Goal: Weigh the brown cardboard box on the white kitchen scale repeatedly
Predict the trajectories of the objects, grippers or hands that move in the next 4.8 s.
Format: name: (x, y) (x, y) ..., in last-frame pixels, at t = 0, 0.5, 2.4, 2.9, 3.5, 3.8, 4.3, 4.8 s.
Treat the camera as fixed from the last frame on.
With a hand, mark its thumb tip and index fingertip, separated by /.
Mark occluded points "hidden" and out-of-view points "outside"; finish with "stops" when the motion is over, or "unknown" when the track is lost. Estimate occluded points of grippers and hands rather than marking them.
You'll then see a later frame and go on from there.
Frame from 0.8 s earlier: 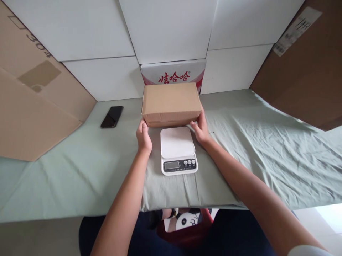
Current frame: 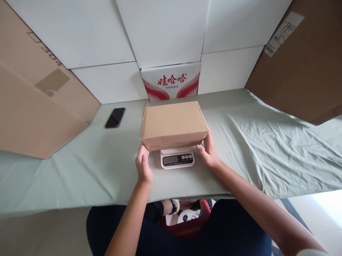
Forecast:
brown cardboard box: (174, 125) (175, 127) (172, 109) (173, 110) (174, 128) (174, 127) (172, 127) (173, 104)
left hand: (143, 155)/(148, 139) (142, 156)/(146, 141) (146, 118)/(152, 117) (145, 137)/(153, 130) (144, 157)/(150, 144) (143, 156)/(147, 142) (143, 159)/(147, 144) (146, 117)/(152, 116)
right hand: (196, 146)/(202, 123) (197, 146)/(204, 124) (188, 117)/(191, 103) (196, 134)/(202, 111) (200, 149)/(204, 127) (200, 148)/(204, 126) (202, 147)/(202, 127) (195, 113)/(196, 103)

